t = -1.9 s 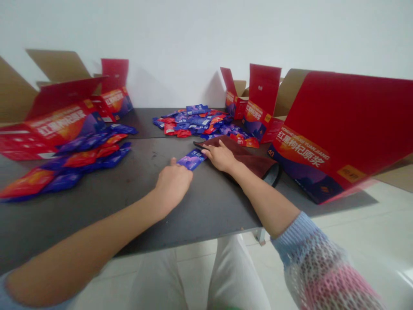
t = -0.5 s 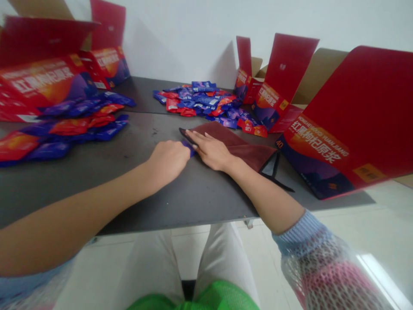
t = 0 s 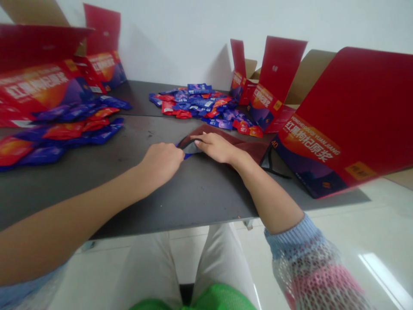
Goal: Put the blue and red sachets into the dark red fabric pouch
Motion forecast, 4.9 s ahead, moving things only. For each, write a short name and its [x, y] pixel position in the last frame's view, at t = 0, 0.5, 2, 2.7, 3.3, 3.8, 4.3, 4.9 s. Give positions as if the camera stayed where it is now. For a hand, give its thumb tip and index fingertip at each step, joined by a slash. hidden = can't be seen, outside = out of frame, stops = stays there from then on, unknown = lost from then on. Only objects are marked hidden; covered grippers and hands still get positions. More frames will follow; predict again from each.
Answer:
dark red fabric cloth with black trim: [229, 145] [240, 143] [229, 146] [230, 148] [227, 144] [234, 143] [232, 143] [228, 145]
blue sachet: [186, 156] [189, 147] [188, 145] [182, 148] [182, 150] [185, 146] [185, 148] [182, 149]
left hand: [177, 157]/[179, 160] [178, 157]/[177, 159] [187, 164]/[191, 161] [182, 158]/[181, 160] stops
right hand: [195, 142]/[185, 139] [207, 138]/[201, 129] [193, 146]/[186, 131] [193, 145]/[186, 133] [189, 147]/[184, 137] [199, 137]/[193, 124] [197, 143]/[187, 135] [193, 142]/[185, 132]

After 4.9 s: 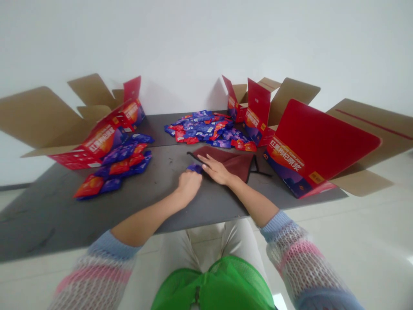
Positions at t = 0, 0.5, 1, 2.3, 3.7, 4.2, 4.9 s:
dark red fabric cloth with black trim: [227, 164] [235, 160] [232, 163] [224, 165] [236, 159] [228, 163] [238, 161]
right hand: [202, 165]/[195, 157] [207, 158]/[204, 154] [205, 160]/[201, 155] [197, 169]/[192, 166] [208, 159]/[206, 152] [203, 163]/[198, 155] [210, 156]/[208, 150]

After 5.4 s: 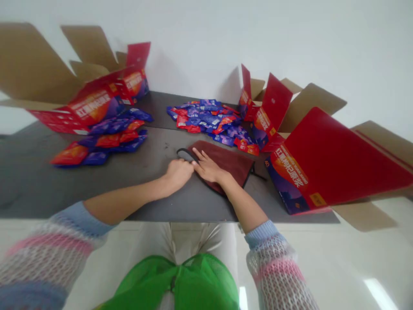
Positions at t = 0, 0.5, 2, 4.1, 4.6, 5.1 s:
dark red fabric cloth with black trim: [222, 164] [239, 163] [236, 164] [237, 163] [221, 169] [231, 164]
blue sachet: [196, 155] [196, 155] [146, 133] hidden hidden hidden
red sachet: hidden hidden hidden [170, 134] [188, 162] [193, 158]
left hand: [189, 167]/[189, 170] [190, 163]/[190, 162] [156, 140]/[151, 128] [173, 135]/[169, 134] [192, 156]/[194, 154] [192, 158]/[198, 153]
right hand: [190, 163]/[186, 162] [208, 153]/[209, 145] [204, 159]/[203, 151] [205, 152]/[203, 145] [200, 155]/[195, 148] [203, 153]/[203, 146]

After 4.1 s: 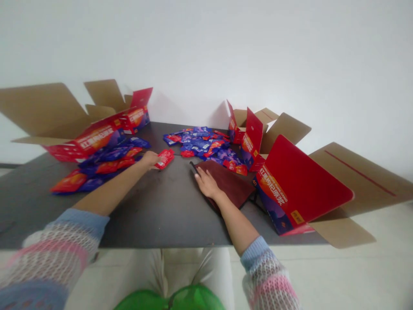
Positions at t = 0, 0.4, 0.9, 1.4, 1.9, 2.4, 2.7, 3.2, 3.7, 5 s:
dark red fabric cloth with black trim: [225, 183] [209, 190] [220, 185] [206, 187] [221, 182] [210, 184] [224, 182] [210, 184] [222, 180] [223, 178]
red sachet: [164, 158] [178, 184] [184, 180] [184, 179] [184, 179] [185, 179] [185, 179] [178, 185] [186, 181] [187, 181]
left hand: [166, 159]/[163, 158] [183, 178]/[185, 176] [183, 180]/[188, 175] unknown
right hand: [194, 174]/[194, 167] [188, 177]/[185, 170] [193, 175]/[194, 168] [179, 191]/[174, 183] [190, 176]/[191, 168] [182, 187]/[179, 175] [191, 175]/[193, 167] [183, 188]/[179, 176] [192, 176]/[192, 169] [195, 174]/[196, 168]

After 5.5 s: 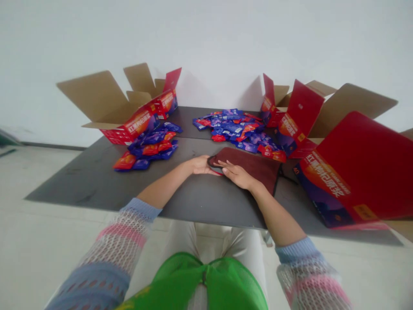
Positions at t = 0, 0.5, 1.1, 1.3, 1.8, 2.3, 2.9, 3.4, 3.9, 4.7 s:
dark red fabric cloth with black trim: [247, 170] [257, 165] [248, 168] [252, 166] [247, 170] [253, 166] [244, 169] [256, 166] [246, 167] [254, 167]
red sachet: [216, 173] [221, 166] [217, 170] [218, 168] [217, 171] [219, 168] [221, 167] [222, 167] [219, 172] [219, 169]
right hand: [222, 170]/[212, 164] [229, 159]/[224, 157] [225, 166]/[216, 161] [227, 163]/[220, 156] [223, 169]/[214, 164] [227, 162]/[219, 156] [220, 175]/[210, 169] [229, 160]/[224, 156] [227, 166]/[214, 161] [221, 175]/[223, 157]

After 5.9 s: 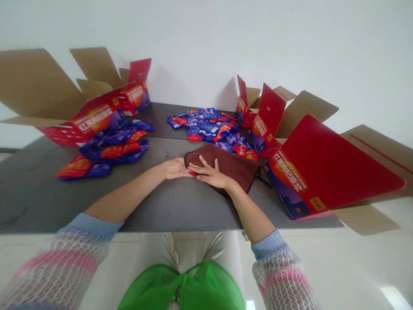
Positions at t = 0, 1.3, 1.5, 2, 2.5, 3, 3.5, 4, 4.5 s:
dark red fabric cloth with black trim: [223, 168] [221, 169] [220, 169] [218, 161] [211, 163] [224, 158] [204, 165] [221, 160] [202, 165]
red sachet: [192, 173] [202, 169] [198, 170] [196, 171] [183, 174] [196, 171] [193, 182] [194, 172] hidden
left hand: [191, 172]/[196, 165] [189, 164]/[194, 162] [190, 167]/[193, 166] [192, 176]/[193, 176] [192, 178]/[193, 179] [200, 189]/[196, 182] [199, 188]/[197, 186] [200, 188]/[197, 183] [194, 190]/[196, 189]

